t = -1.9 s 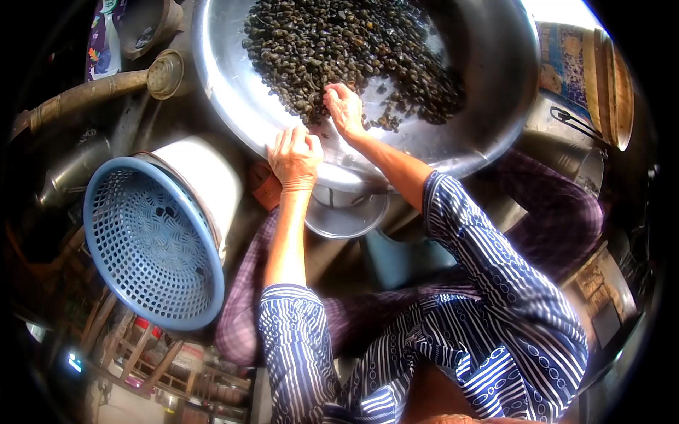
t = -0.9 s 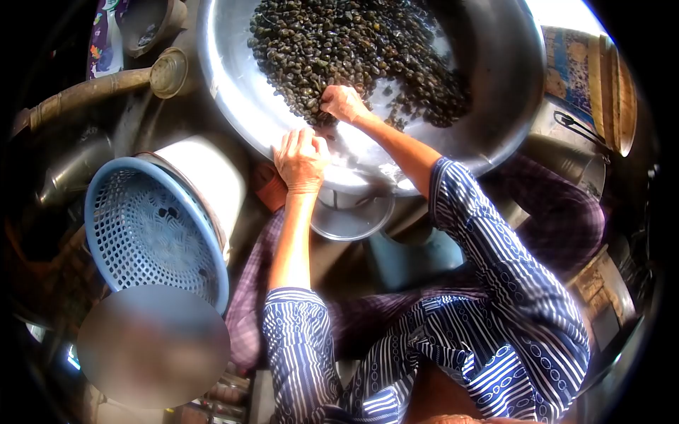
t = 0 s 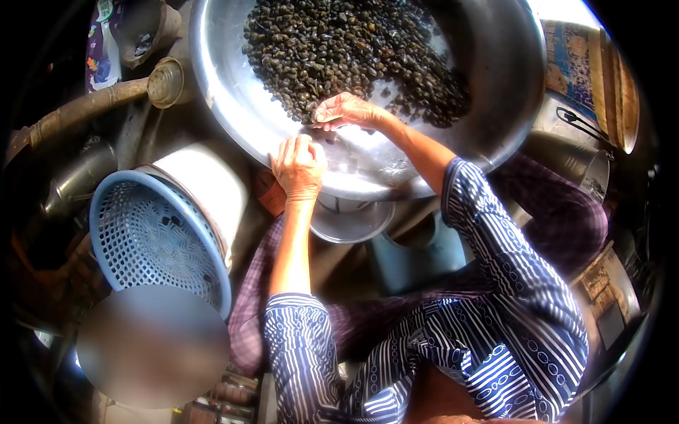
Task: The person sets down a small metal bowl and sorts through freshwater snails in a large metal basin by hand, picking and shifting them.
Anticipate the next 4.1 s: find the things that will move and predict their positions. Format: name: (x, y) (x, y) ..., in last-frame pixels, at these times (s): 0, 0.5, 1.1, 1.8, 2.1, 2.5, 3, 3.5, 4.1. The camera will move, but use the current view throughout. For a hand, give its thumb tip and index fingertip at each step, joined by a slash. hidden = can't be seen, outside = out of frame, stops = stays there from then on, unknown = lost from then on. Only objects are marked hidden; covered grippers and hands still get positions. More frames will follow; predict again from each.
small slender dark fish: (313, 122) (333, 231) (327, 236) (329, 224) (330, 229) (338, 231) hidden hidden hidden
left hand: (306, 143)/(308, 143) (310, 142)/(312, 141) (282, 205)/(288, 200) (315, 216)/(327, 206) (316, 217)/(327, 206) (326, 220)/(336, 215) (340, 201)/(350, 198) (364, 180)/(355, 170) (336, 172)/(323, 172)
right hand: (318, 117)/(319, 120) (338, 222)/(339, 221) (322, 219)/(323, 218) (323, 234)/(321, 231) (324, 240)/(321, 237) (328, 237)/(322, 234) (343, 236)/(338, 232) (434, 134)/(436, 127) (445, 162)/(448, 158)

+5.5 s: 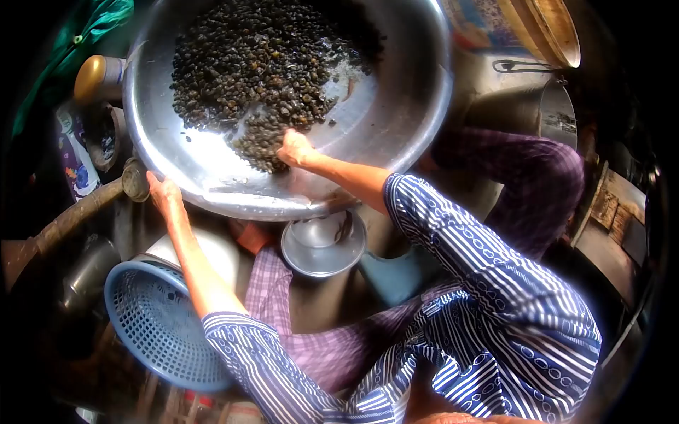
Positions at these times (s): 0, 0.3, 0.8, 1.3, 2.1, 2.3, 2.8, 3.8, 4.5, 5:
pile of dark freshwater snails: (260, 69) (260, 75) (272, 80) stops
left hand: (166, 175)/(147, 172) (228, 137)/(230, 127) (340, 101)/(338, 86) (353, 122)/(358, 119) (345, 128)/(351, 134) (335, 143)/(342, 145) (303, 167)/(310, 173) (343, 210)/(360, 191) (371, 148)/(379, 135) (358, 120)/(355, 102)
right hand: (283, 151)/(290, 145) (345, 96)/(345, 96) (359, 82)/(349, 76) (369, 125)/(367, 124) (344, 160)/(341, 160) (331, 178)/(330, 176) (322, 235)/(312, 231) (404, 115)/(402, 117) (388, 97)/(382, 96) (391, 106)/(386, 105)

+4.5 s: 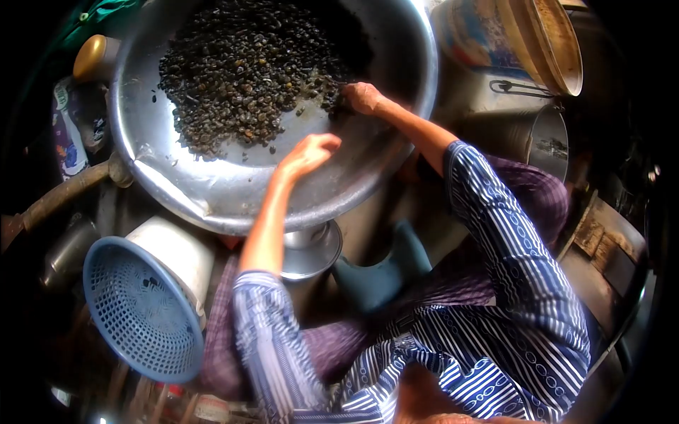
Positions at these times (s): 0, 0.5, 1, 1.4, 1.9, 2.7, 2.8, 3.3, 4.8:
left hand: (323, 156)/(334, 142) (317, 123)/(317, 104) (331, 118)/(338, 107) (331, 132)/(339, 126) (315, 131)/(320, 119) (319, 109)/(328, 96) (330, 114)/(343, 101) (344, 131)/(352, 126) (326, 165)/(334, 162)
right hand: (350, 101)/(345, 99) (353, 110)/(349, 108) (350, 113)/(349, 110) (344, 124)/(347, 122) (346, 120)/(350, 116) (331, 110)/(327, 108) (346, 115)/(339, 113) (361, 124)/(355, 126) (337, 149)/(331, 153)

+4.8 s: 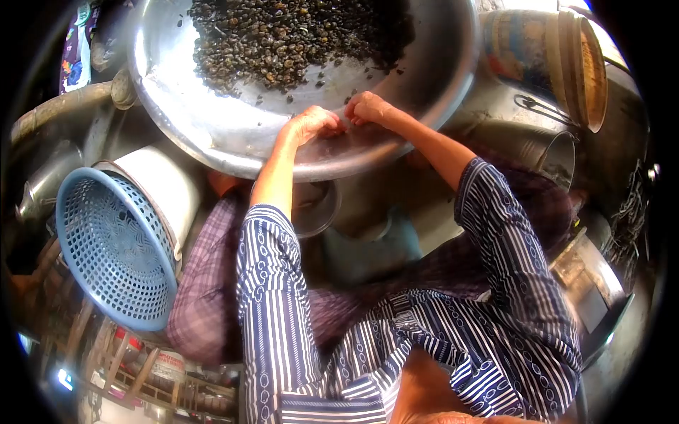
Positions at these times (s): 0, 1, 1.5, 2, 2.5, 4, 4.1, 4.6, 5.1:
pile of dark freshwater snails: (292, 37) (292, 37) (292, 37) outside outside (269, 15) stops
left hand: (337, 128)/(345, 128) (306, 195)/(310, 188) (331, 122)/(335, 112) (260, 125)/(262, 118) (256, 128)/(260, 123) (264, 120)/(258, 114) (207, 141)/(195, 131) outside (139, 409)/(131, 404)
right hand: (350, 115)/(343, 118) (323, 121)/(315, 124) (409, 72)/(407, 72) (396, 26)/(405, 24) (297, 63)/(289, 40) (375, 69)/(369, 66) (362, 76)/(355, 73) (282, 100)/(281, 98) (366, 45)/(370, 45)

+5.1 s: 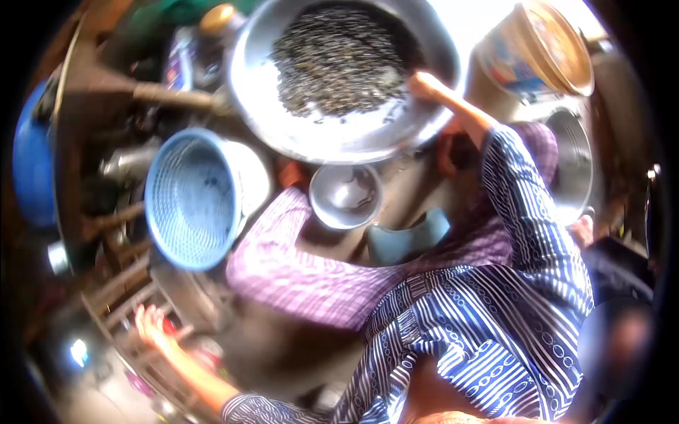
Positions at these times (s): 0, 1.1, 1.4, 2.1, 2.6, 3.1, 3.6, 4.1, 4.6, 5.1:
left hand: (147, 311)/(143, 306) (382, 122)/(385, 113) (390, 124)/(392, 116) (382, 126)/(388, 120) (393, 124)/(403, 122) (393, 122)/(402, 120) (397, 126)/(403, 126) (399, 136)/(408, 138) (382, 156)/(389, 158) (353, 176)/(362, 173)
right hand: (408, 90)/(411, 89) (415, 105)/(410, 102) (408, 108)/(402, 106) (398, 120)/(397, 119) (407, 121)/(407, 123) (403, 129)/(407, 130) (408, 132)/(407, 134) (414, 126)/(412, 128) (401, 131)/(397, 133) (393, 134)/(388, 136)

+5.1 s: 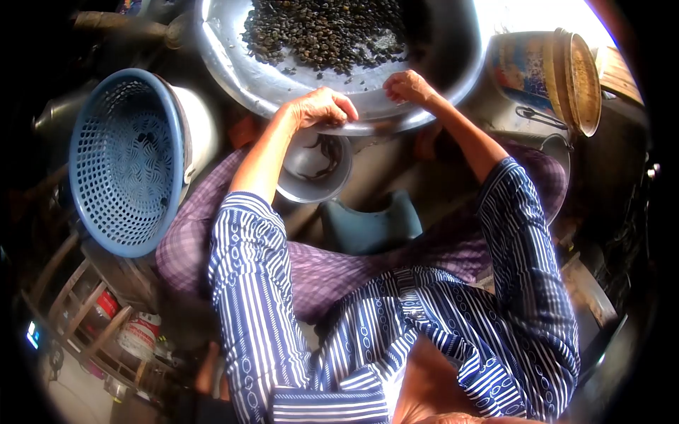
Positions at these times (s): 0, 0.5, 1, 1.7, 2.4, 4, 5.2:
pile of dark freshwater snails: (324, 30) (324, 30) (324, 30) (333, 9) (329, 10) (327, 0) (323, 2)
left hand: (344, 122)/(354, 120) (331, 166)/(333, 158) (342, 75)/(344, 71) (313, 82)/(313, 82) (312, 78)/(313, 77) (314, 70)/(315, 70) (311, 68)/(313, 68)
right hand: (391, 87)/(384, 87) (394, 81)/(388, 81) (450, 57)/(448, 59) (401, 61)/(400, 53) (427, 29)/(417, 21) (378, 13)/(380, 9) (349, 26)/(359, 11)

